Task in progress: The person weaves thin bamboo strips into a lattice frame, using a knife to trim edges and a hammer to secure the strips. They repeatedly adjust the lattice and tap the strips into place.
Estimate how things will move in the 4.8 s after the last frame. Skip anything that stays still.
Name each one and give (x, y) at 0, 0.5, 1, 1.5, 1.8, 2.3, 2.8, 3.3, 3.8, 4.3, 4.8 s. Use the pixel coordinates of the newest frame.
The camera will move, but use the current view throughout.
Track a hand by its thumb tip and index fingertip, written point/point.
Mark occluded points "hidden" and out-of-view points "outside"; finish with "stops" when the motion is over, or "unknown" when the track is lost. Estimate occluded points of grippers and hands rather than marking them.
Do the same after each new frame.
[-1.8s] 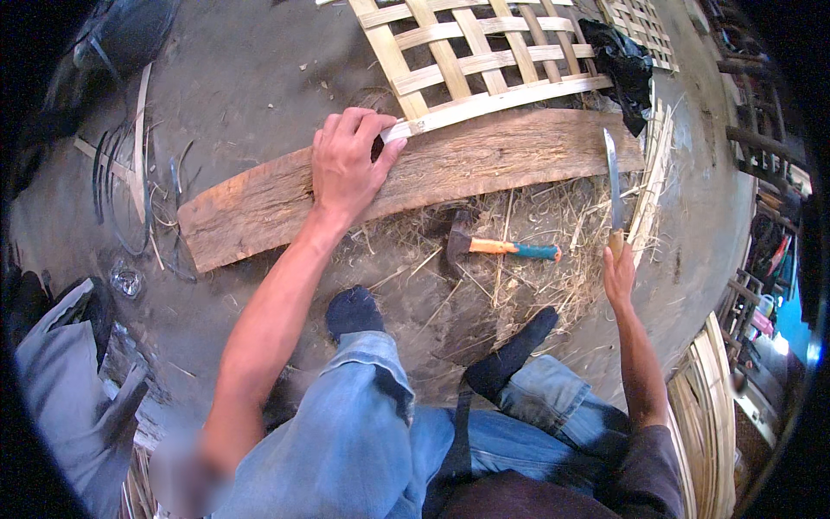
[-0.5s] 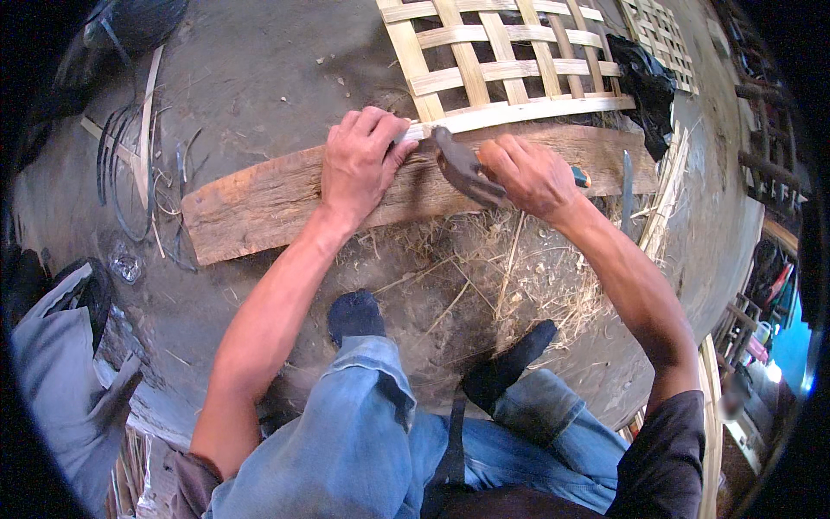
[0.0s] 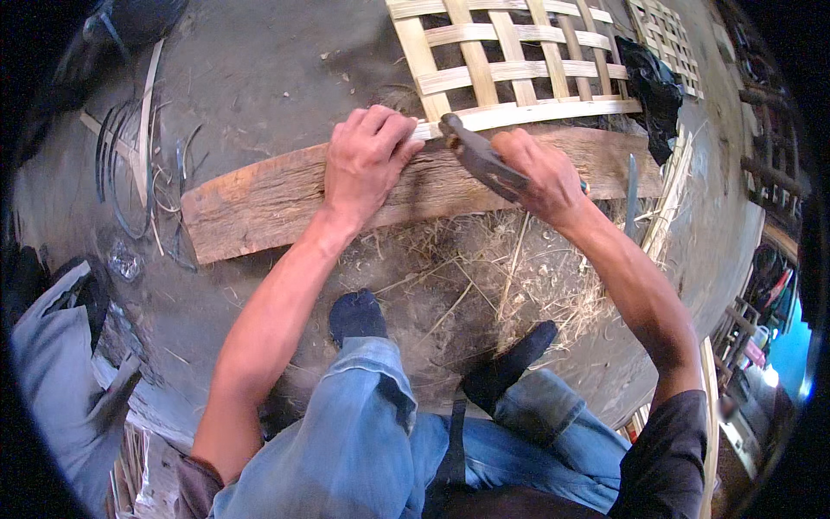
claw hammer with orange and teal handle: (508, 166) (513, 163) (502, 194) (500, 273) stops
long knife with wooden handle: (632, 210) (632, 210) (632, 210) (632, 210) (630, 228) (639, 234) (556, 189) (555, 173) (539, 188) stops
right hand: (498, 168)/(498, 152) (498, 168)/(498, 144) (486, 200)/(493, 184) (520, 275)/(530, 264) (609, 266)/(628, 246) (623, 286)/(636, 264) (572, 254)/(584, 225) (571, 242)/(583, 207) (581, 233)/(587, 201) (576, 234)/(581, 202) (573, 233)/(579, 201)

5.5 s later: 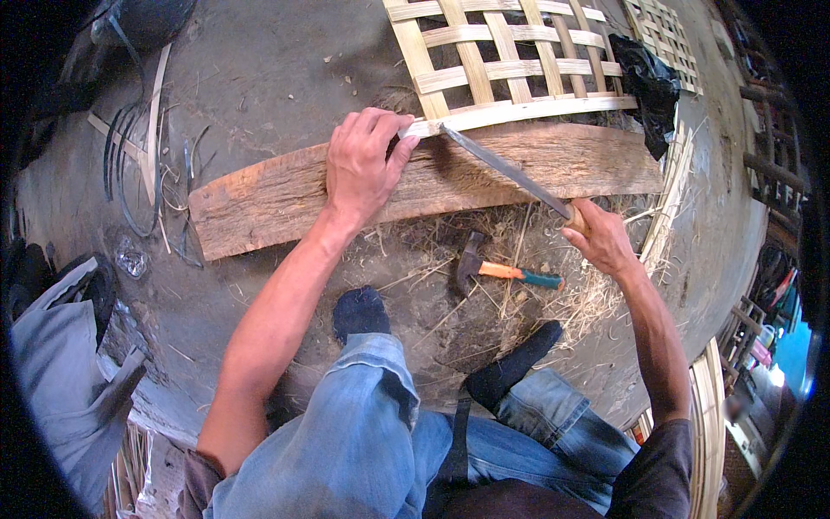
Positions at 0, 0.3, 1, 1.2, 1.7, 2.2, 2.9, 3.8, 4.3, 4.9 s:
woven bamboo lattice panel: (508, 48) (509, 49) (509, 50) (507, 49) (507, 45) (412, 60) (378, 45) (393, 32) (398, 17) (391, 28)
claw hammer with orange and teal handle: (504, 271) (504, 271) (504, 271) (504, 271) (500, 270) (501, 285) (521, 272) (521, 170) (525, 148) (522, 148)
long knife with wooden handle: (529, 184) (528, 186) (576, 239) (586, 247) (592, 255) stops
left hand: (413, 139)/(405, 121) (414, 138)/(405, 122) (415, 141)/(406, 116) (416, 145)/(409, 115) (401, 40)/(404, 44) (325, 148)/(324, 132) (379, 148)/(373, 144) (305, 35)/(307, 35) (419, 70)/(415, 38) (482, 136)/(466, 110)
right hand: (563, 234)/(573, 205) (561, 232)/(570, 215) (585, 279)/(602, 258) (595, 281)/(611, 266) (499, 280)/(504, 266) (500, 300)/(504, 283) (495, 272)/(511, 263) (488, 162)/(505, 161) (492, 140)/(512, 144) (498, 137)/(510, 144)

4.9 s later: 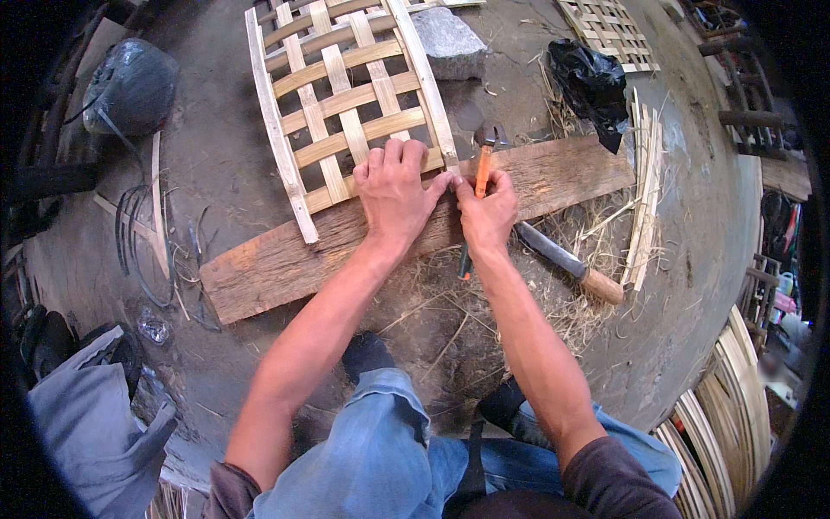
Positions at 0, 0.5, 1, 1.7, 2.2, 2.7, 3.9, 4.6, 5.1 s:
claw hammer with orange and teal handle: (481, 182) (499, 193) (514, 186) (508, 186) (497, 195) (501, 192) (486, 191) (480, 192) (490, 196)
left hand: (443, 179)/(423, 159) (444, 180)/(423, 155) (445, 180)/(423, 156) (441, 182)/(422, 155) (444, 179)/(423, 154) (446, 178)/(423, 154) (421, 192)/(422, 160) stops
right hand: (459, 175)/(473, 179) (498, 181)/(481, 199) (510, 174)/(491, 192) (504, 173)/(487, 191) (506, 176)/(487, 194) (500, 179)/(486, 196) (482, 191)/(484, 200) (478, 190)/(480, 192) (477, 193)/(472, 198)

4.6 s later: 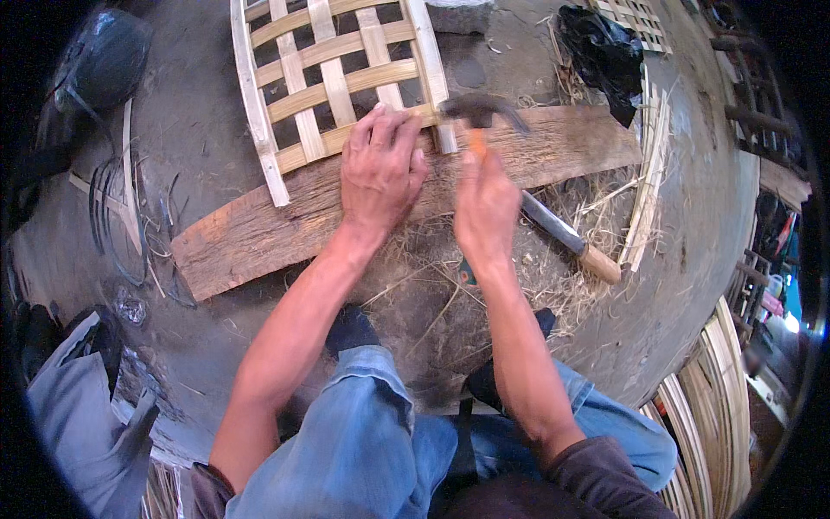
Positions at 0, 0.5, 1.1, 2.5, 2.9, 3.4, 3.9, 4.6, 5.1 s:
claw hammer with orange and teal handle: (477, 156) (486, 161) (489, 172) (489, 173) (478, 178) (476, 177) (482, 169) (516, 166) (480, 147)
left hand: (412, 154)/(414, 118) (411, 156)/(415, 121) (413, 155)/(415, 123) (405, 167)/(409, 132) (406, 163)/(409, 127) (401, 163)/(408, 129) (399, 164)/(406, 129) (397, 159)/(400, 123) (391, 160)/(398, 125)
right hand: (475, 152)/(476, 156) (474, 156)/(466, 162) (483, 158)/(462, 172) (465, 161)/(470, 171) (472, 169)/(458, 181) (468, 166)/(446, 177) (471, 158)/(451, 170) (492, 167)/(505, 163) (483, 159)/(491, 147)

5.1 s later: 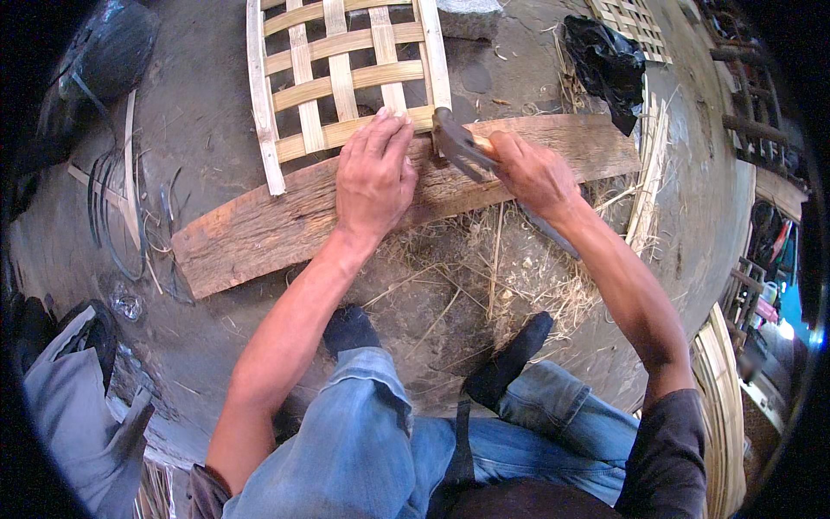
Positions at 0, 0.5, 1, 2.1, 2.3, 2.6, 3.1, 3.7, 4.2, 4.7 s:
woven bamboo lattice panel: (340, 52) (340, 63) (341, 63) (337, 47) (344, 46) (311, 5) outside (334, 63) (346, 85) (345, 93)
claw hammer with orange and teal handle: (490, 151) (493, 153) (503, 148) (545, 157) (545, 157) (545, 157) (545, 157) (545, 157) (545, 157) (535, 151)
left hand: (399, 160)/(408, 126) (400, 160)/(410, 127) (400, 162)/(411, 128) (398, 162)/(407, 128) (403, 161)/(412, 122) (320, 134)/(305, 97) (144, 115)/(140, 90) (343, 175)/(361, 152) (385, 208)/(404, 184) (391, 208)/(399, 190)
right hand: (490, 163)/(499, 152) (492, 164)/(499, 150) (491, 152)/(495, 131) (495, 102)/(496, 89) (439, 74)/(437, 76) (337, 28)/(366, 25) (196, 50)/(198, 61) (411, 162)/(390, 168) (449, 199)/(446, 196) (558, 236)/(562, 231)

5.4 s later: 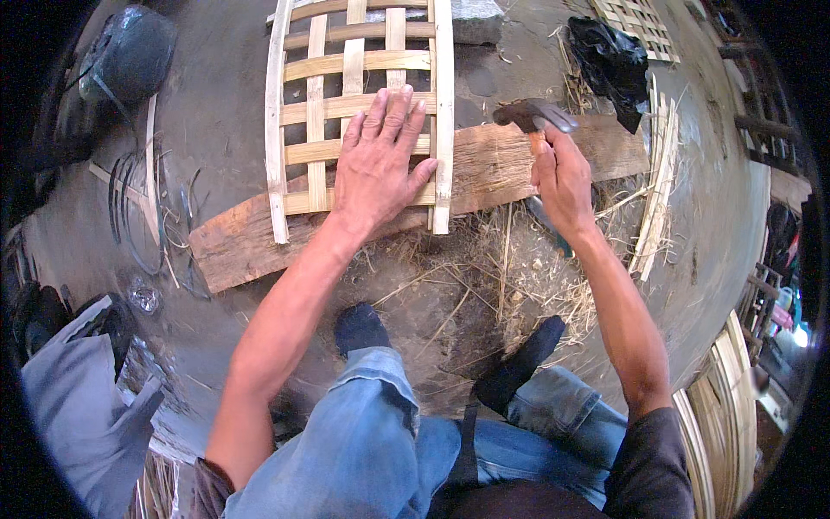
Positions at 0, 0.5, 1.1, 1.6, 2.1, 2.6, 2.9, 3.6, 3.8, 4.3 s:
woven bamboo lattice panel: (357, 97) (359, 101) (362, 101) (361, 100) (359, 99) (363, 142) (333, 175) (326, 180) (320, 169) (317, 165)
claw hammer with orange and teal handle: (541, 149) (502, 127) (487, 115) (502, 105) (490, 108) (512, 135) (456, 127) (473, 219) (476, 216) (442, 140)
left hand: (434, 158)/(420, 103) (427, 160)/(424, 106) (423, 161)/(426, 104) (428, 161)/(425, 107) (289, 94)/(269, 73) (285, 193)/(280, 177) (268, 234)/(264, 219) (396, 174)/(379, 145) (396, 162)/(378, 138) (392, 151)/(376, 129)
right hand: (530, 139)/(532, 129) (478, 122)/(485, 105) (477, 119)/(483, 104) (478, 91)/(496, 96) (460, 80)/(479, 81) (472, 121)/(484, 115) (428, 117)/(436, 113) (461, 210)/(468, 210) (463, 206)/(470, 209) (438, 146)/(448, 134)

